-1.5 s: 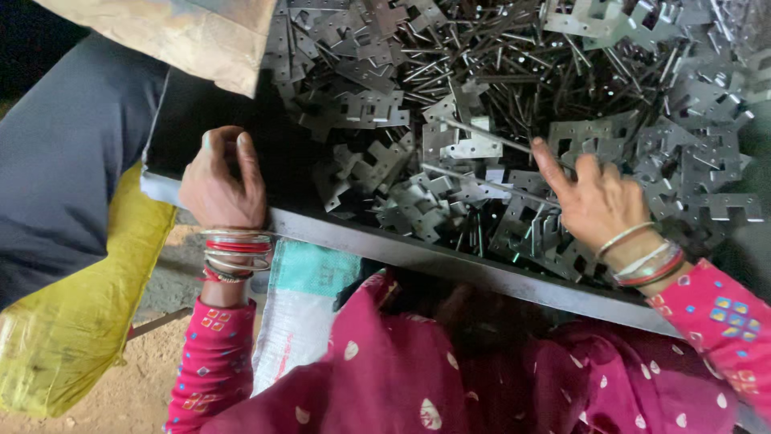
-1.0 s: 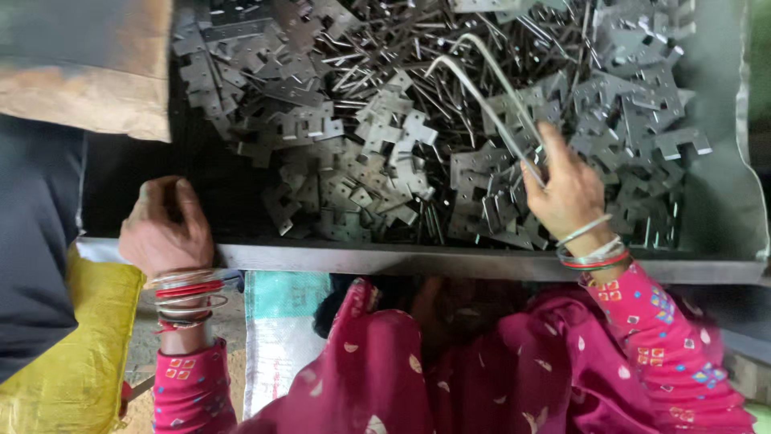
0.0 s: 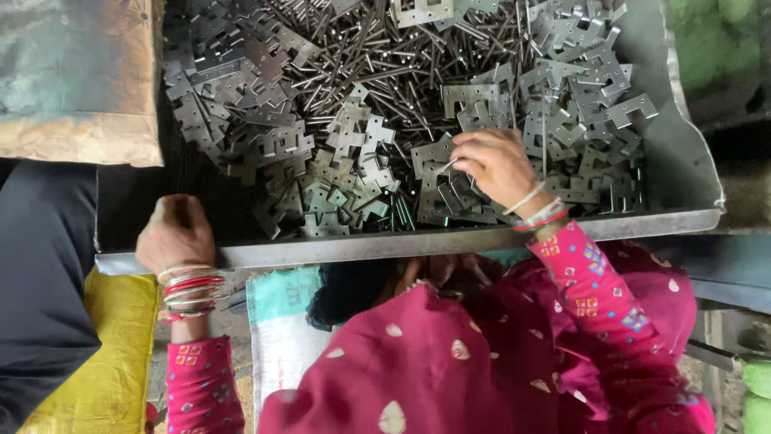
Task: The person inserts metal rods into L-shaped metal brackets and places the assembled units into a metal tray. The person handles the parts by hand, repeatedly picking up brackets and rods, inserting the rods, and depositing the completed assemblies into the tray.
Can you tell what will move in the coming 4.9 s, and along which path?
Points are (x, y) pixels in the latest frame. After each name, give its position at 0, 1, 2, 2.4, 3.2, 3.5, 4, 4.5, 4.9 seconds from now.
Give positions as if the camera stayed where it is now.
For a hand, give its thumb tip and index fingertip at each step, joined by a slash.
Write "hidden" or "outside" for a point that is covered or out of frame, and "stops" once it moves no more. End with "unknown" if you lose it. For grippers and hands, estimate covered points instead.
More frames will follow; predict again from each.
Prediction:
notched metal hinge plate: (431, 157) (411, 178) (477, 173) (413, 184) hidden hidden hidden hidden hidden
two-tab metal bracket: hidden (365, 163) (350, 132) (407, 184) hidden hidden hidden hidden hidden
short metal rod: (448, 166) hidden (462, 192) (414, 163) hidden hidden hidden hidden hidden
notched metal hinge plate: hidden hidden hidden hidden (447, 151) (493, 125) (423, 141) (502, 124) (412, 164)
two-tab metal bracket: hidden hidden hidden hidden hidden (349, 140) (370, 137) (358, 128) (406, 165)
short metal rod: hidden hidden hidden hidden hidden hidden hidden (445, 145) (409, 156)
left hand: (193, 194)/(187, 200) (395, 196)/(384, 156) (331, 125)/(347, 113) (405, 178)/(398, 166) (142, 68)/(96, 81) (368, 149)/(357, 133) (382, 147)/(370, 123) (352, 121)/(357, 123) (418, 186)/(395, 142)
right hand: (457, 163)/(457, 156) (428, 196)/(422, 186) (462, 162)/(449, 160) (418, 151)/(403, 150) (436, 155)/(440, 144) (528, 111)/(507, 116) (419, 155)/(423, 145) (469, 121)/(472, 119) (425, 139)/(405, 141)

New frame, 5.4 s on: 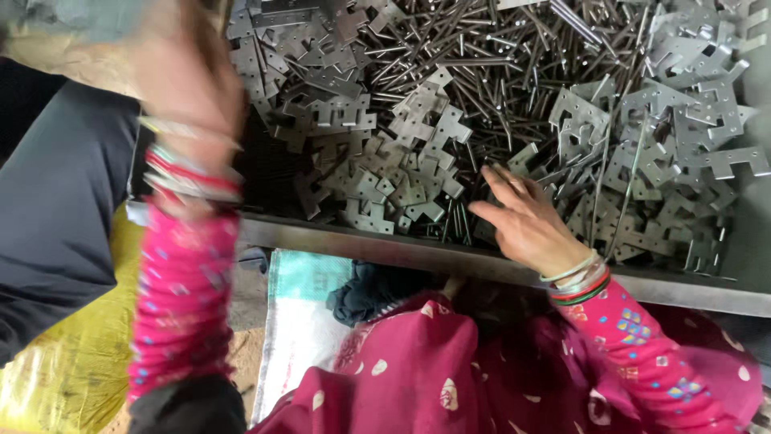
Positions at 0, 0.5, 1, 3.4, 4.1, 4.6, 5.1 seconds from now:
notched metal hinge plate: (516, 166) (515, 159) (589, 172) hidden hidden hidden hidden
notched metal hinge plate: hidden hidden hidden (527, 156) (547, 150) (527, 120) (594, 119)
two-tab metal bracket: hidden hidden hidden hidden (418, 107) (397, 56) (396, 64)
left hand: (197, 44)/(194, 17) (265, 26)/(238, 9) (435, 146)/(437, 131) (223, 32)/(213, 16) (418, 118)/(417, 98) (386, 52)/(388, 54) (386, 59)/(390, 59)
right hand: (502, 223)/(474, 204) (496, 209)/(487, 194) (578, 156)/(566, 156) (500, 175)/(520, 149) (573, 169)/(584, 158) (505, 136)/(499, 126) (565, 113)/(562, 109)

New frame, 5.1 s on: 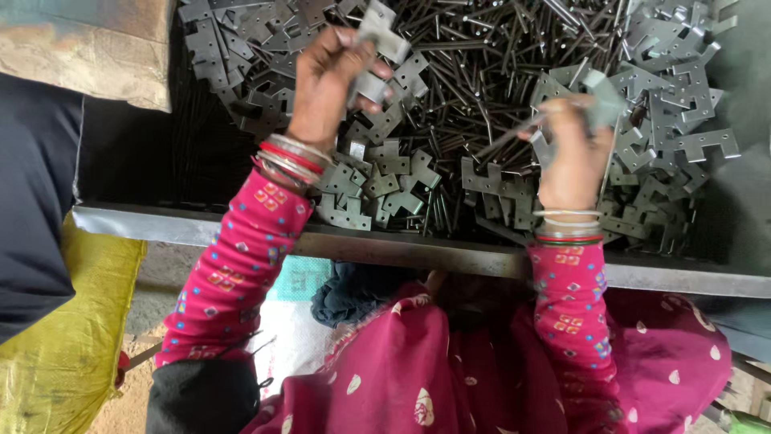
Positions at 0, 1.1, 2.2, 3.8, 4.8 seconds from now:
notched metal hinge plate: hidden (485, 190) (443, 127) hidden hidden
two-tab metal bracket: hidden (411, 82) (389, 78) hidden hidden
notched metal hinge plate: hidden hidden (568, 111) (577, 84) (487, 103)
two-tab metal bracket: hidden hidden (396, 102) (396, 102) (412, 111)
left hand: (366, 49)/(370, 50) (239, 42)/(233, 21) (340, 34)/(362, 61) (162, 28)/outside (402, 113)/(401, 105)
right hand: (552, 108)/(548, 104) (484, 184)/(487, 171) (436, 146)/(453, 128) (545, 107)/(553, 108) (481, 125)/(502, 113)

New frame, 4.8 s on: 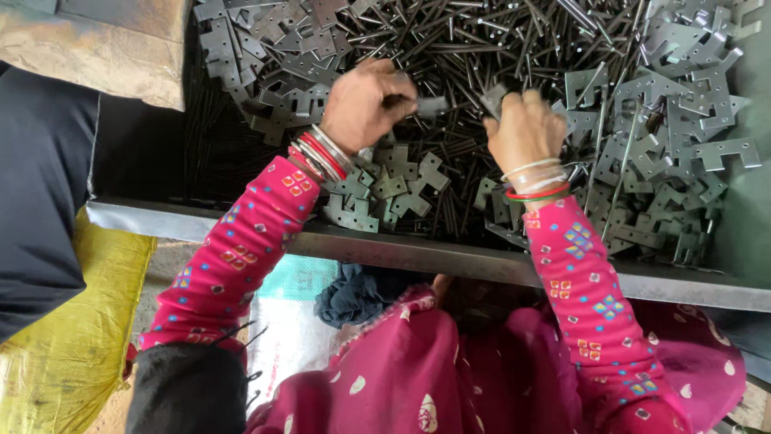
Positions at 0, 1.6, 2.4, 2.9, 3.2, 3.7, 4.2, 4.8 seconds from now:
notched metal hinge plate: hidden (545, 139) (501, 88) (576, 105) (519, 139) hidden hidden hidden
two-tab metal bracket: hidden hidden (387, 109) (369, 74) (420, 111) hidden hidden hidden
short metal rod: hidden hidden hidden (539, 107) (496, 141) hidden hidden hidden
notched metal hinge plate: hidden hidden hidden hidden hidden hidden (611, 126) (639, 165)
left hand: (410, 109)/(408, 101) (252, 43)/(253, 15) (404, 93)/(388, 104) (372, 67)/(377, 63) (433, 126)/(428, 103) (240, 35)/(240, 13) (278, 71)/(276, 33) (394, 134)/(380, 125)
right hand: (490, 123)/(511, 112) (558, 135)/(587, 125) (495, 103)/(509, 97) (550, 84)/(547, 86) (513, 108)/(494, 110) (537, 127)/(573, 106) (608, 130)/(616, 113) (704, 124)/(641, 115)

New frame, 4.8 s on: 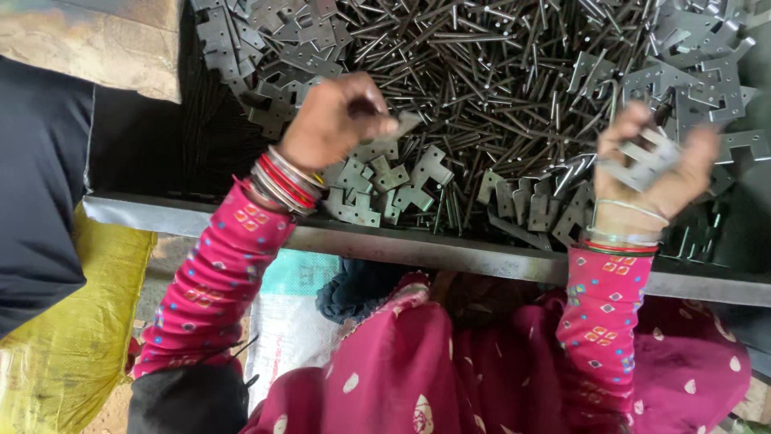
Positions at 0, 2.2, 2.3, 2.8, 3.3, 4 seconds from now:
notched metal hinge plate: (593, 75) (589, 72) (621, 70) (574, 74) (592, 73) (501, 74)
two-tab metal bracket: hidden hidden hidden (370, 122) (379, 134) (379, 52)
left hand: (391, 127)/(377, 118) (303, 61)/(310, 50) (356, 102)/(346, 91) (386, 159)/(372, 128) (393, 134)/(383, 125) (365, 59)/(349, 13)
right hand: (709, 114)/(644, 105) (587, 72)/(599, 57) (616, 76)/(621, 59) (620, 79)/(621, 72) (549, 78)/(545, 70) (491, 86)/(508, 84)

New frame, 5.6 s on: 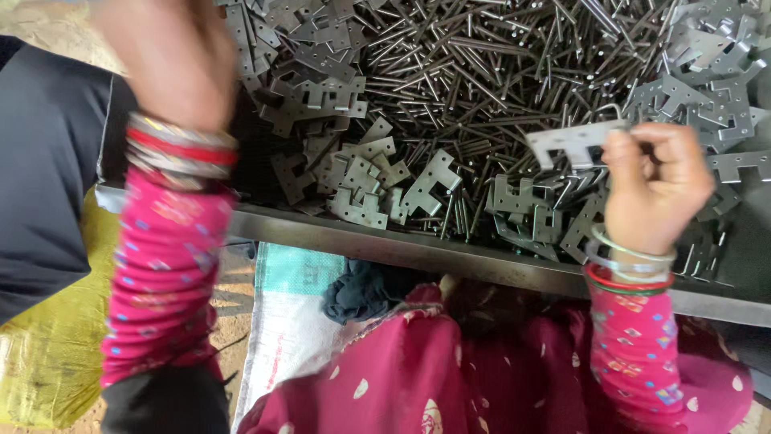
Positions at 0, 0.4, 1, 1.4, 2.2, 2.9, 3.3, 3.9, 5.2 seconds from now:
notched metal hinge plate: (578, 143) (581, 154) (529, 153) (576, 152) (447, 139) hidden hidden hidden hidden
two-tab metal bracket: (430, 183) (430, 183) (441, 172) (436, 107) (436, 142) hidden hidden hidden hidden
short metal rod: hidden hidden hidden (504, 178) (452, 139) hidden hidden hidden hidden
notched metal hinge plate: hidden hidden hidden hidden (506, 197) (583, 166) (577, 143) (473, 173) (551, 166)
two-tab metal bracket: hidden hidden hidden hidden hidden hidden hidden (410, 140) (425, 113)
right hand: (614, 145)/(623, 146) (639, 150)/(645, 132) (507, 169)/(508, 159) (540, 153)/(541, 150) (504, 209)/(504, 165) (609, 164)/(625, 163) (631, 159)/(636, 137) (468, 187)/(469, 167) (547, 142)/(527, 135)

